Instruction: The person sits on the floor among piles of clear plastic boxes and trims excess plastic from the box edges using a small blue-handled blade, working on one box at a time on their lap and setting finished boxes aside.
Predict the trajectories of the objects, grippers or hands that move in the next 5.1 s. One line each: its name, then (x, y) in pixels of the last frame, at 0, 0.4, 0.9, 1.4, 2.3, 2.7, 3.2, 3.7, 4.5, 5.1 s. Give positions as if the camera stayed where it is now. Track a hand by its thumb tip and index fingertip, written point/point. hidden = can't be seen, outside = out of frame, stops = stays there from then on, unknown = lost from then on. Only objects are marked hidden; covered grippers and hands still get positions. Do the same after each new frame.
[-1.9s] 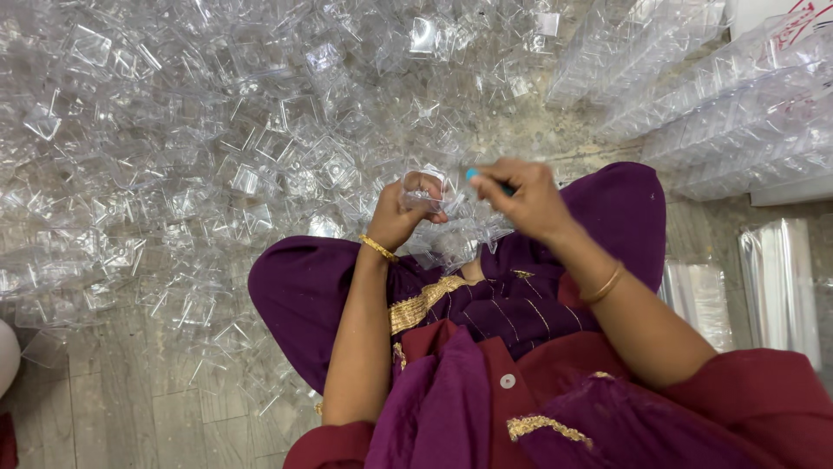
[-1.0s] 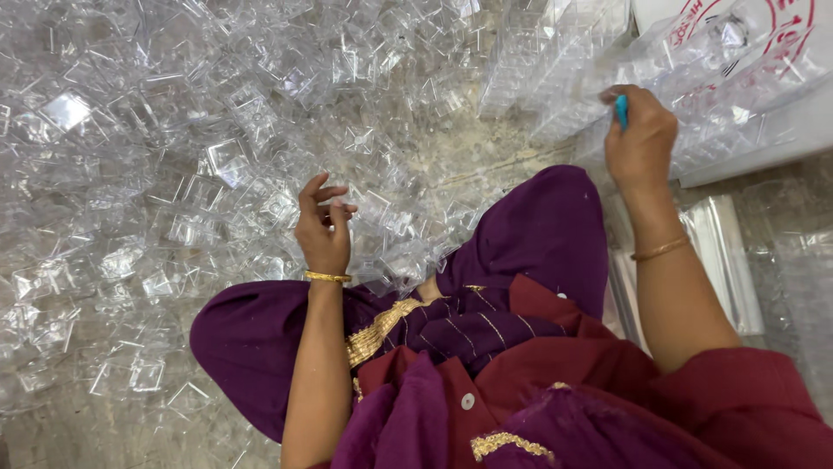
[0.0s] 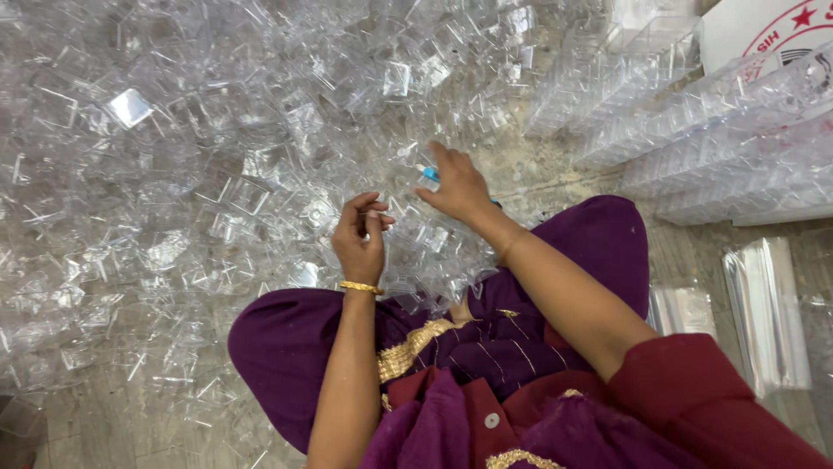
small blue-handled blade: (432, 175) (438, 233) (454, 222) (443, 229) (443, 246) (468, 230) (450, 234) (446, 263) (467, 254) (456, 256)
clear plastic box: (410, 167) (405, 223) (394, 234) (410, 245) (408, 237) (401, 232) (391, 231) (390, 235) (397, 241) (395, 245)
left hand: (373, 209)/(374, 192) (395, 227)/(386, 193) (409, 240)/(404, 237) (424, 256)/(422, 248) (423, 250)/(420, 246) (416, 243)/(411, 219) (399, 236)/(401, 222) (398, 243)/(397, 216) (411, 247)/(405, 227) (402, 246)/(395, 218)
right hand: (414, 190)/(431, 137) (400, 250)/(431, 192) (448, 226)/(441, 222) (414, 263)/(445, 244) (418, 251)/(442, 254) (431, 238)/(441, 215) (443, 241)/(444, 227) (430, 284)/(434, 259) (456, 262)/(453, 235) (446, 265)/(443, 261)

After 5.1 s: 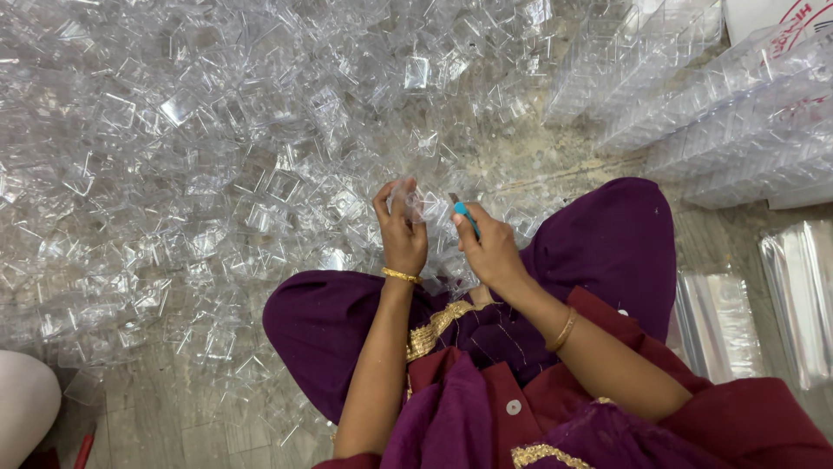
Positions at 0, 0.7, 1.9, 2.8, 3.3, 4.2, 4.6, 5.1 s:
small blue-handled blade: (463, 212) (467, 231) (485, 230) (644, 101) (480, 166) (470, 183) (465, 197) (443, 204)
clear plastic box: (409, 205) (426, 220) (444, 219) (623, 96) hidden hidden hidden hidden
clear plastic box: hidden hidden hidden hidden (455, 173) (439, 208) (435, 203) (409, 214)
left hand: (416, 206)/(409, 179) (422, 216)/(423, 198) (419, 214)/(421, 214) (391, 196)/(394, 192) (408, 199)/(409, 182) (442, 235)/(431, 203) (422, 223)/(413, 194) (392, 207)/(395, 204)
right hand: (454, 219)/(452, 219) (458, 238)/(450, 227) (479, 233)/(470, 222) (633, 97)/(636, 87) (459, 193)/(476, 150) (447, 187)/(449, 190) (436, 227)/(446, 179) (414, 243)/(419, 187)

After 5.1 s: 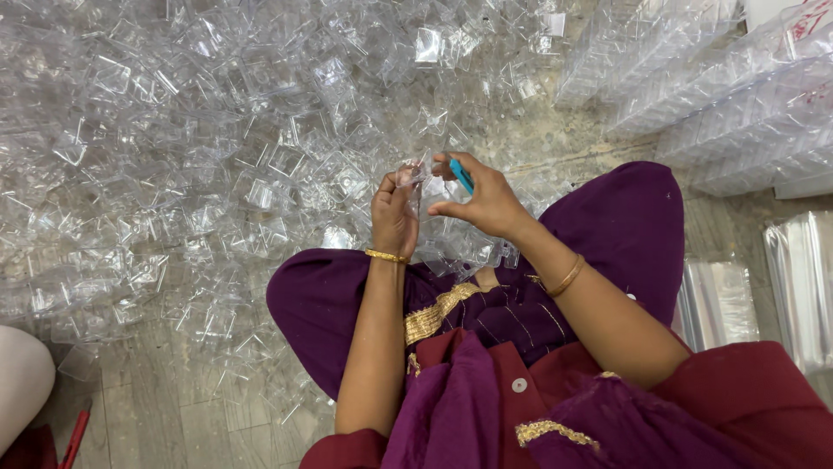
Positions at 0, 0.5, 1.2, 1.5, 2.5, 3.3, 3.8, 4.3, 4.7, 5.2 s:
small blue-handled blade: (461, 175) (458, 188) (486, 172) (481, 177) (493, 175) (507, 171) (520, 164) (631, 137) (797, 116) (741, 124)
clear plastic box: (423, 185) (434, 198) (448, 182) (447, 188) (453, 181) (449, 176) (458, 163) (574, 135) (729, 89) (690, 96)
left hand: (405, 178)/(408, 175) (413, 182)/(417, 176) (423, 187)/(423, 167) (420, 179)/(424, 174) (433, 190)/(429, 167) (424, 183)/(420, 153) (429, 191)/(426, 152) (437, 188)/(420, 150) (439, 187)/(437, 159) (436, 175)/(444, 159)
right hand: (429, 214)/(436, 156) (431, 228)/(442, 169) (463, 213)/(466, 144) (460, 217)/(458, 154) (466, 214)/(469, 148) (467, 211)/(487, 121) (472, 200)/(486, 133) (585, 164)/(610, 109) (711, 135)/(781, 73) (685, 138)/(744, 74)

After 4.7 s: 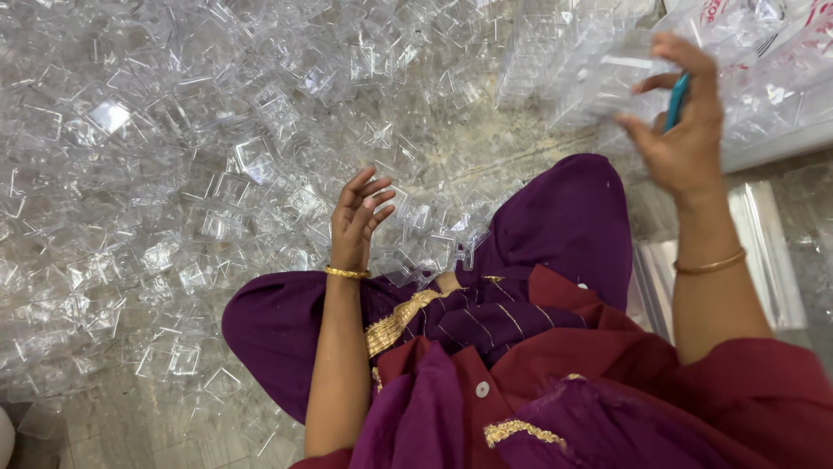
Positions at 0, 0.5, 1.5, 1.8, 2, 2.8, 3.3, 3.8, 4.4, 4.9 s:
small blue-handled blade: (677, 100) (634, 112) (468, 179) (455, 147) (444, 157) (435, 176) (407, 164) (418, 170) (435, 167) (425, 177)
clear plastic box: (617, 81) (587, 90) (440, 201) (420, 186) (413, 183) (383, 193) (390, 185) (388, 185) (388, 183) (403, 190)
left hand: (373, 200)/(370, 172) (368, 188)/(378, 171) (324, 183)/(357, 167) (385, 204)/(387, 167) (411, 217)/(397, 169) (379, 197)/(383, 178) (368, 184)/(376, 165) (370, 181)/(381, 178) (351, 179)/(364, 175) (384, 196)/(388, 194)
right hand: (611, 125)/(655, 63) (591, 129)/(626, 66) (453, 191)/(468, 191) (432, 156)/(437, 149) (424, 157)/(425, 151) (426, 177)/(426, 173) (395, 200)/(379, 123) (389, 209)/(396, 149) (397, 204)/(409, 154) (398, 218)/(410, 160)

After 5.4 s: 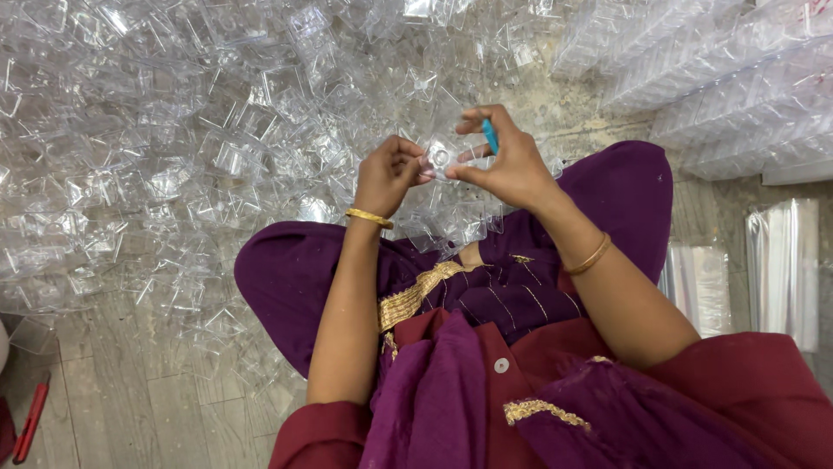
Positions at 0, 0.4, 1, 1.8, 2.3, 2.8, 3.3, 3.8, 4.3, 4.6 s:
small blue-handled blade: (491, 135) (471, 147) (500, 136) (468, 132) (483, 139) (489, 143) (475, 159) (456, 159) (452, 156) (455, 152)
clear plastic box: (442, 152) (424, 149) (433, 145) (434, 146) (436, 154) (423, 150) (433, 155) (418, 156) stops
left hand: (419, 155)/(418, 154) (388, 143)/(391, 147) (387, 131)/(408, 128) (439, 172)/(433, 116) (441, 172)/(432, 118) (428, 156)/(415, 115) (405, 145)/(412, 141) (390, 146)/(393, 146) (383, 143)/(388, 144) (380, 145)/(389, 143)
right hand: (447, 177)/(468, 116) (430, 178)/(449, 115) (469, 127)/(465, 136) (439, 153)/(439, 124) (469, 126)/(452, 133) (462, 152)/(463, 124) (439, 169)/(442, 141) (414, 178)/(432, 140) (408, 180)/(429, 141) (412, 170)/(430, 138)

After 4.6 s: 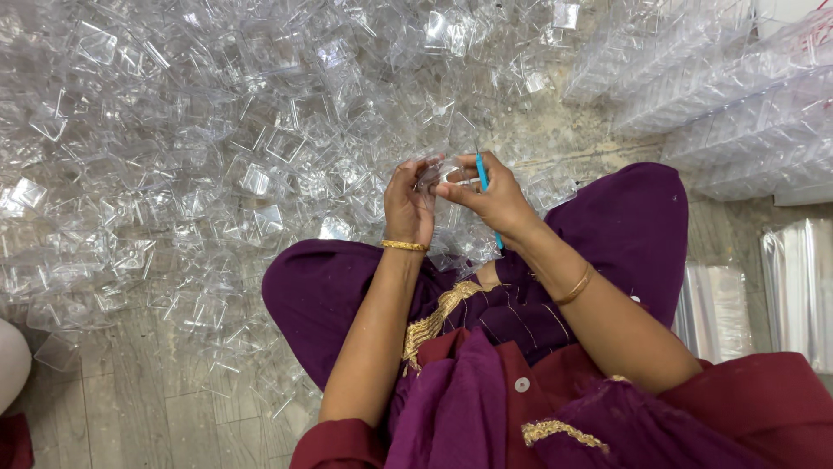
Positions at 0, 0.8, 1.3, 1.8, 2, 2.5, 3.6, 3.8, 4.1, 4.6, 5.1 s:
small blue-handled blade: (483, 173) (490, 168) (549, 179) (574, 185) (574, 184) (568, 197) (589, 169) (581, 160) (537, 260) (573, 164) (601, 170)
clear plastic box: (444, 173) (451, 171) (498, 171) (531, 187) (533, 187) (460, 165) (471, 179) (477, 181) (487, 184) (510, 186) (509, 170)
left hand: (409, 167)/(417, 165) (425, 157)/(429, 157) (474, 163)/(478, 162) (506, 163)/(498, 142) (517, 178)/(513, 148) (429, 141)/(461, 143) (465, 172)/(473, 159) (478, 172)/(488, 166) (489, 154)/(499, 187) (511, 157)/(521, 187) (500, 150)/(516, 169)
right hand: (442, 191)/(457, 160) (448, 189)/(462, 156) (506, 202)/(513, 165) (529, 226)/(543, 159) (526, 217)/(536, 162) (558, 198)/(551, 173) (577, 165)/(563, 162) (573, 163)/(560, 162) (543, 256)/(540, 249) (578, 170)/(560, 189) (572, 166)/(566, 155)

